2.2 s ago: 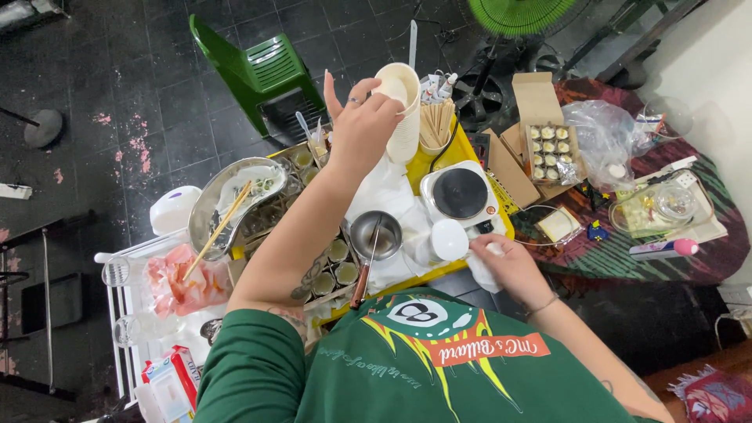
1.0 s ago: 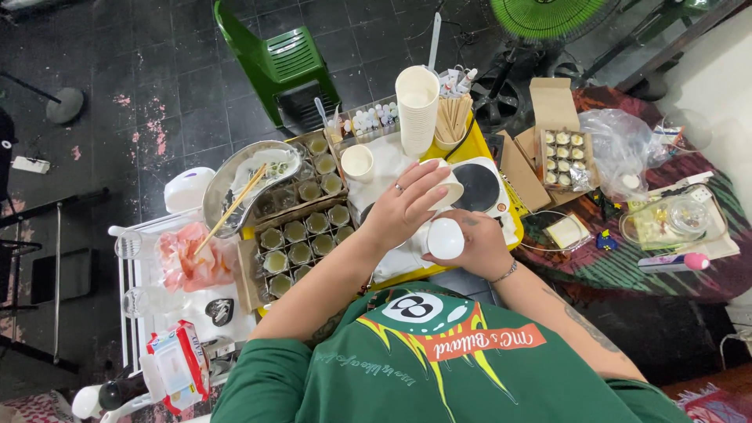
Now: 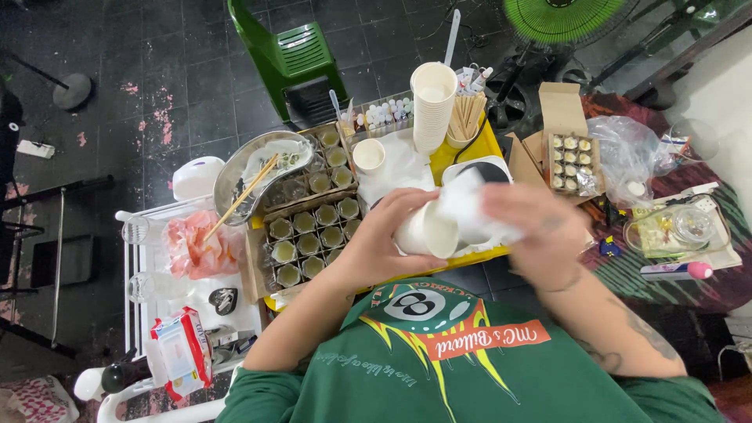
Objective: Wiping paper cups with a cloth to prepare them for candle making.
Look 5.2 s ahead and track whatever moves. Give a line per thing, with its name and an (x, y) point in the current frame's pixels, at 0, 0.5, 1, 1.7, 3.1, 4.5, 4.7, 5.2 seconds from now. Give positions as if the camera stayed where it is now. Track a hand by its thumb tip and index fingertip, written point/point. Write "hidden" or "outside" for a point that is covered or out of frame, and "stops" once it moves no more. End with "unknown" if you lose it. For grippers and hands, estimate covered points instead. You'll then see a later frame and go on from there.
white paper cup: (425, 231) (400, 228) (394, 230) (403, 233) (425, 262) (407, 227) (418, 228) (431, 257)
white wiping cloth: (470, 206) (434, 217) (399, 229) (410, 230) (429, 260) (434, 212) (431, 240) (426, 222)
left hand: (436, 263)/(430, 197) (416, 267)/(401, 209) (366, 191)/(399, 199) (367, 190)/(405, 200) (393, 225)/(427, 231) (413, 242)/(420, 232) (417, 248)/(420, 234) (417, 270)/(430, 289)
right hand: (493, 216)/(485, 205) (422, 245)/(404, 227) (419, 256)/(390, 249) (420, 262)/(397, 254) (445, 289)/(428, 282) (442, 246)/(423, 238) (436, 245)/(425, 220) (447, 220)/(409, 222)

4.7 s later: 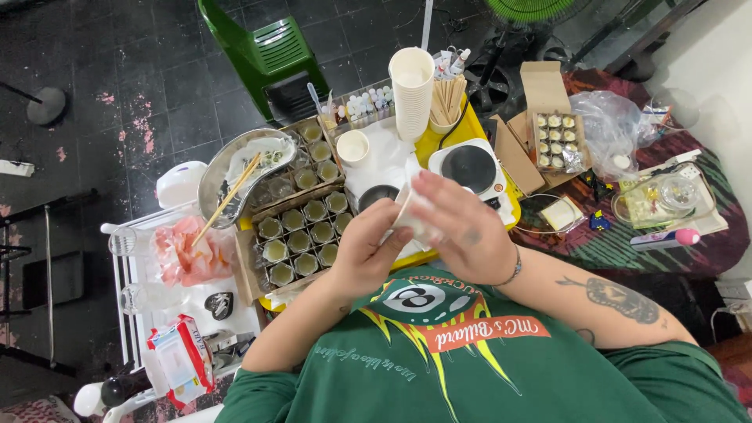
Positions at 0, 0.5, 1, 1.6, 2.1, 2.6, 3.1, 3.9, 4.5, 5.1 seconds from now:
white paper cup: (410, 213) (426, 239) (403, 215) (346, 128) (351, 138) (358, 149) stops
white paper cup: (411, 69) (411, 69) (411, 69) (411, 69) (411, 69) (409, 67) (409, 124) (441, 176) (446, 176) (414, 177)
white wiping cloth: (424, 223) (418, 207) (438, 195) (521, 229) (489, 235) hidden hidden hidden hidden (511, 224)
white-capped pump bottle: (458, 200) (458, 200) (458, 200) (458, 200) (458, 200) (453, 196) (468, 197) (463, 215) (470, 216) (468, 208)
left hand: (411, 234)/(412, 219) (413, 255)/(427, 273) (397, 238)/(390, 234) (357, 144)/(354, 146) (377, 126)/(373, 106) (414, 99)/(414, 92) (418, 151)/(420, 140) (432, 192)/(443, 152) (434, 197)/(448, 152) (427, 199)/(393, 143)
right hand: (430, 228)/(416, 204) (439, 203)/(400, 209) (460, 204)/(449, 187) (544, 209)/(525, 206) (482, 226)/(479, 200) (441, 243)/(445, 188) (436, 235)/(444, 184) (432, 242)/(442, 207) (436, 239)/(447, 206) (499, 232)/(498, 182)

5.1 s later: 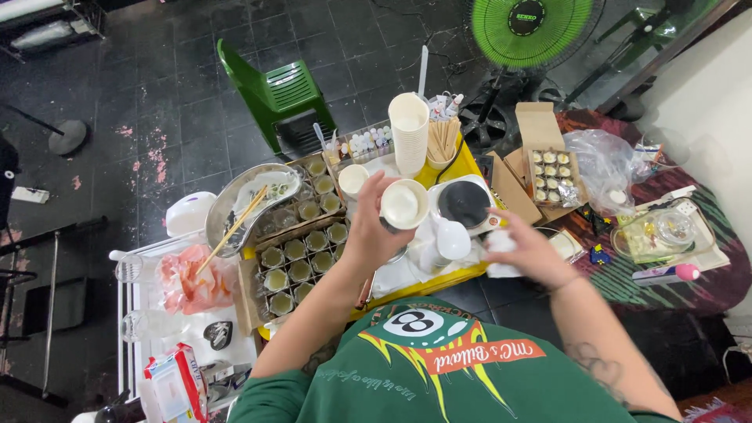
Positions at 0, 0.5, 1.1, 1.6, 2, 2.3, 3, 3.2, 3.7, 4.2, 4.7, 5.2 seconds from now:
white paper cup: (403, 206) (409, 241) (369, 241) (383, 234) (370, 224) (372, 246) (377, 257) (385, 230) (395, 249) (402, 265) (413, 261) (398, 247)
white wiping cloth: (502, 253) (456, 222) (401, 241) (386, 236) (393, 242) (365, 258) (369, 266) (380, 245) (395, 265) (407, 293) (419, 285) (421, 271)
left hand: (416, 227)/(383, 173) (402, 256)/(403, 209) (371, 260)/(355, 225) (356, 212)/(383, 213) (345, 217)/(362, 199) (355, 217)/(389, 229) (355, 221)/(401, 240) (403, 275)/(365, 215) (362, 225)/(411, 225) (364, 236)/(407, 234) (386, 274)/(408, 240) (391, 273)/(381, 230)
right hand: (490, 261)/(489, 211) (445, 227)/(472, 199) (400, 253)/(390, 200) (395, 277)/(365, 265) (381, 266)/(393, 215) (376, 278)/(345, 288) (377, 291)/(347, 311) (397, 275)/(365, 273) (417, 279)/(385, 302) (434, 305)/(410, 326) (445, 312)/(426, 322) (426, 296)/(404, 255)

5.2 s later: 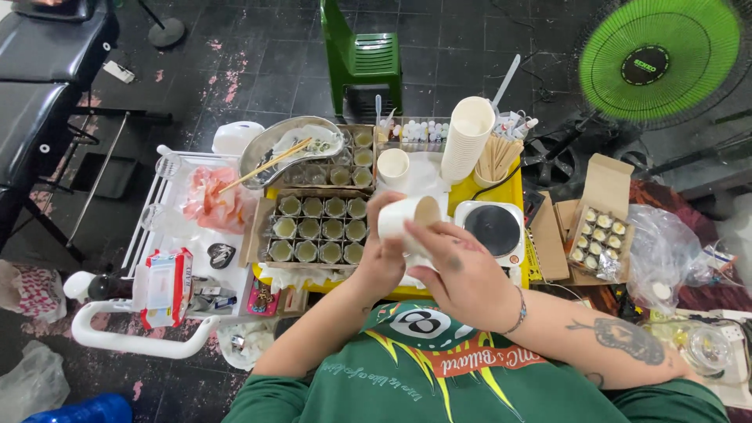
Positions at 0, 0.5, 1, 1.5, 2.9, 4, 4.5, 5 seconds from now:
white paper cup: (408, 221) (424, 223) (434, 217) (430, 204) (429, 203) (399, 126) (413, 135) (411, 146)
white paper cup: (472, 119) (472, 119) (472, 119) (472, 119) (472, 119) (472, 119) (472, 119) (501, 79)
white wiping cloth: (417, 249) (420, 227) (434, 233) (455, 235) (438, 197) (489, 277) (508, 283) (512, 291)
left hand: (390, 240)/(400, 200) (400, 193)/(441, 208) (399, 185)/(435, 189) (434, 229)/(411, 183) (430, 224)/(444, 203) (400, 145)/(406, 146) (427, 149)/(426, 140) (479, 117)/(490, 116)
right hand: (413, 275)/(406, 226) (438, 250)/(420, 238) (445, 248)/(440, 224) (431, 249)/(461, 189) (445, 226)/(434, 195) (511, 264)/(494, 255) (536, 276)/(522, 268) (517, 273)/(501, 273)

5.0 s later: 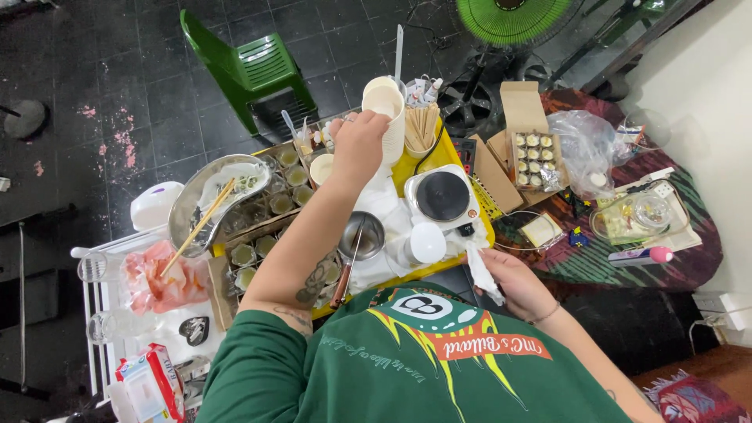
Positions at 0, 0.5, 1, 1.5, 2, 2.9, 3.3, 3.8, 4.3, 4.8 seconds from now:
white paper cup: (382, 101) (367, 133) (399, 234) (415, 241) (391, 256) (374, 297) (362, 334) (365, 324) (324, 323) (332, 328)
white wiping cloth: (483, 273) (460, 265) (460, 275) (461, 287) (461, 299) (382, 277) (399, 290) (378, 291) (372, 299) (378, 298)
white-capped pump bottle: (425, 243) (425, 243) (431, 253) (435, 255) (440, 259) hidden hidden (420, 287) stops
left hand: (380, 130)/(389, 124) (378, 144)/(372, 141) (390, 223)/(397, 209) (409, 227)/(416, 227) (403, 231)/(385, 200) (366, 233)/(389, 224) (362, 250)/(372, 228) (366, 241)/(387, 250) (321, 262)/(338, 235) (353, 271)/(337, 226)
right hand: (481, 255)/(466, 261) (444, 276)/(447, 229) (411, 285)/(416, 226) (413, 272)/(423, 239) (433, 296)/(429, 224) (400, 286)/(379, 277) (397, 281)/(382, 268) (394, 305)/(373, 300) (358, 295)/(348, 267) (370, 279)/(362, 266)

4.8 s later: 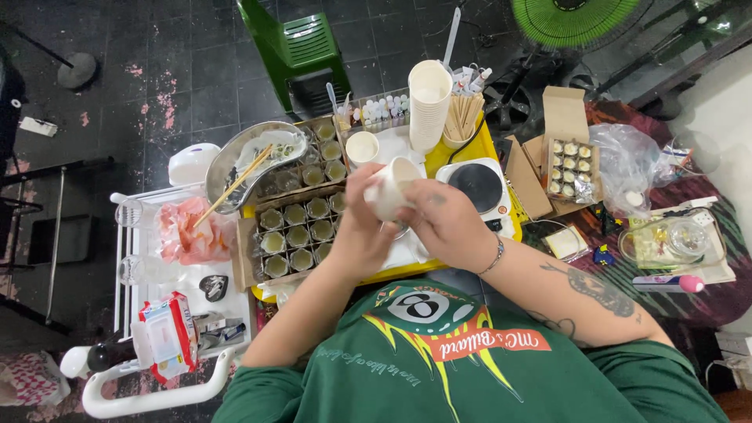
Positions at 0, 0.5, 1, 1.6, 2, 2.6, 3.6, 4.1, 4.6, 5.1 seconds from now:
white paper cup: (391, 188) (410, 234) (413, 231) (417, 244) (435, 250) (423, 203) (398, 193) (365, 134) (365, 129) (366, 123)
white paper cup: (430, 83) (430, 83) (430, 83) (430, 83) (430, 83) (430, 83) (430, 83) (430, 83) (430, 83) (439, 64)
white wiping cloth: (406, 238) (415, 236) (419, 233) (426, 242) (445, 232) (438, 227) (478, 241) (532, 214) (502, 230) (491, 240)
left hand: (386, 210)/(376, 168) (388, 189)/(422, 199) (385, 195)/(424, 207) (398, 205)/(425, 242) (426, 267)/(413, 228) (423, 230)/(425, 222) (390, 213)/(391, 228) (370, 151)/(371, 152) (414, 119)/(415, 100) (437, 93)/(444, 86)
right hand: (400, 223)/(394, 209) (402, 269)/(416, 249) (409, 256)/(418, 242) (422, 268)/(424, 250) (429, 258)/(456, 238) (436, 251)/(426, 208) (494, 209)/(452, 222) (561, 195)/(529, 192) (513, 213)/(493, 212) (500, 224)/(483, 227)

